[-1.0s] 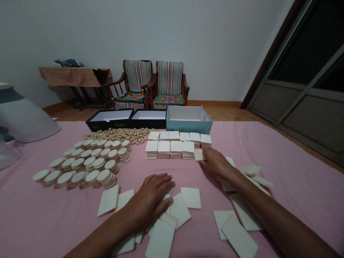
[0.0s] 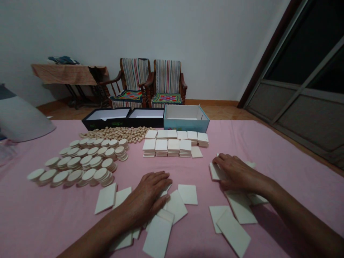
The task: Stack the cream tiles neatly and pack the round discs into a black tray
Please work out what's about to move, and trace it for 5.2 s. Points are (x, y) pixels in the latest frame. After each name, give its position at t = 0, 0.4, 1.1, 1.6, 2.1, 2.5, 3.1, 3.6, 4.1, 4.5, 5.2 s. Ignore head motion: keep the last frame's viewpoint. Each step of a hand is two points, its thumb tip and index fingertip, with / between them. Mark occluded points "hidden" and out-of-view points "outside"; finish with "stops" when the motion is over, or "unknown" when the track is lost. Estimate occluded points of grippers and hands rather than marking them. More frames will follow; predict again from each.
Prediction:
cream square tile: (214, 171) (195, 150) (196, 151) (196, 151) (196, 151) hidden hidden hidden hidden hidden hidden
cream square tile: hidden (218, 172) (218, 172) (218, 172) (216, 170) (199, 150) (196, 151) (196, 150) (196, 150) hidden hidden
cream square tile: (225, 159) (225, 159) (225, 159) (225, 159) (225, 159) (225, 159) (225, 159) (222, 158) (210, 151) (197, 149) (197, 149)
cream square tile: hidden hidden hidden hidden hidden hidden hidden hidden (227, 179) (227, 179) (221, 173)
right hand: (221, 179)/(214, 166) (198, 156)/(194, 144) (206, 153)/(196, 148) (203, 150)/(195, 147) (223, 176)/(215, 166) (198, 153)/(196, 146) (201, 157)/(198, 151) (227, 162)/(220, 153) (211, 159)/(207, 147) (208, 153)/(202, 146) (225, 181)/(215, 168)

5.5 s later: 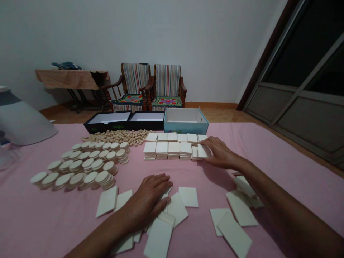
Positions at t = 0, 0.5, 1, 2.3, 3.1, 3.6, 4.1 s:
cream square tile: (188, 197) (188, 197) (188, 200) (198, 149) stops
right hand: (202, 159)/(199, 146) (206, 171)/(198, 165) (203, 211)/(180, 198) (205, 160)/(206, 154) (205, 159)/(203, 156) (200, 160)/(202, 158) (192, 158)/(202, 155)

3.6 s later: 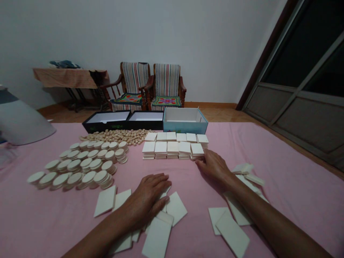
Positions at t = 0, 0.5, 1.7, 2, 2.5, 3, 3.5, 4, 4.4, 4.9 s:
cream square tile: hidden hidden hidden hidden hidden hidden (244, 166) (244, 166) (220, 159) (216, 157)
cream square tile: (243, 182) (243, 182) (243, 182) (243, 182) (243, 182) (243, 182) (243, 182) (206, 167) (201, 168) (201, 168)
cream square tile: (233, 234) (233, 234) (233, 234) (233, 234) (233, 234) (233, 234) (233, 234) (241, 241) (212, 205) (192, 179)
cream square tile: (216, 218) (216, 218) (216, 218) (216, 218) (216, 218) (216, 218) (216, 218) (218, 214) (220, 211) (206, 195)
left hand: (164, 198)/(172, 185) (164, 198)/(172, 185) (164, 198)/(172, 185) (165, 198)/(173, 185) (165, 197)/(172, 184) (167, 196)/(172, 184) (179, 202)/(182, 187) (237, 247)/(250, 238) (207, 212)/(212, 201) (185, 184)/(184, 176)
right hand: (199, 160)/(201, 158) (191, 158)/(201, 155) (201, 159)/(200, 154) (206, 158)/(203, 153) (228, 224)/(217, 208) (226, 190)/(221, 188) (245, 169)/(244, 159) (225, 168)/(220, 156) (231, 165)/(228, 160) (213, 161)/(219, 157)

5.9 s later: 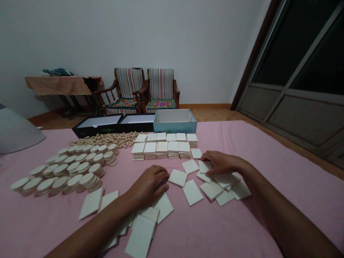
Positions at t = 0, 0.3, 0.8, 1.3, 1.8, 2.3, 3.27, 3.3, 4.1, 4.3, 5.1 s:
cream square tile: (204, 166) (201, 151) (197, 153) (194, 150) (194, 150) hidden hidden hidden hidden hidden hidden
cream square tile: (190, 166) (190, 166) (190, 166) (188, 167) (195, 158) (196, 151) hidden hidden hidden hidden hidden
cream square tile: (178, 178) (178, 178) (178, 178) (178, 178) (178, 178) (178, 178) (199, 147) (200, 147) (196, 150) (196, 150) hidden
cream square tile: (204, 176) (204, 176) (204, 176) (204, 176) (204, 176) (204, 176) (204, 176) (204, 176) (203, 178) (201, 177) (198, 149)
right hand: (210, 175)/(204, 164) (201, 160)/(198, 148) (203, 159)/(200, 151) (197, 169)/(189, 163) (195, 164)/(195, 157) (198, 147)/(201, 147) (198, 149)/(203, 148) (197, 149)/(203, 148) (205, 181)/(204, 171) (201, 185)/(204, 173) (200, 155)/(195, 150)

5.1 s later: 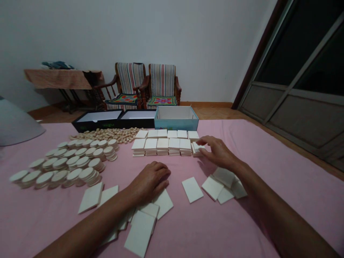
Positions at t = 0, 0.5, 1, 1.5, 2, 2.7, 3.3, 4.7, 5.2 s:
cream square tile: (192, 189) (189, 187) (198, 144) stops
cream square tile: (140, 232) (140, 232) (140, 232) (140, 232) (140, 232) (140, 232) (140, 232) (99, 234) (167, 220)
left hand: (168, 182)/(171, 175) (168, 182)/(171, 176) (167, 182)/(171, 176) (167, 182)/(171, 175) (167, 182)/(171, 176) (167, 182)/(171, 176) (167, 180)/(170, 178) (111, 172)/(117, 168) (120, 181)/(127, 179)
right hand: (201, 152)/(196, 147) (199, 197)/(185, 179) (199, 151)/(195, 139) (207, 160)/(203, 164) (209, 151)/(207, 152) (206, 152)/(204, 147) (205, 149)/(203, 143) (93, 257)/(99, 221) (162, 192)/(160, 176)

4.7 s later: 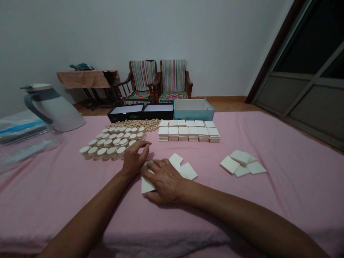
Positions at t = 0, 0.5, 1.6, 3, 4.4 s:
cream square tile: (147, 185) (192, 184) (199, 171) stops
left hand: (149, 147)/(151, 145) (156, 154)/(159, 153) (167, 167)/(171, 156) (181, 164)/(184, 149) (189, 170)/(192, 157)
right hand: (147, 196)/(146, 177) (187, 165)/(184, 154) (206, 155)/(202, 154) (202, 166)/(198, 148) (206, 157)/(202, 151)

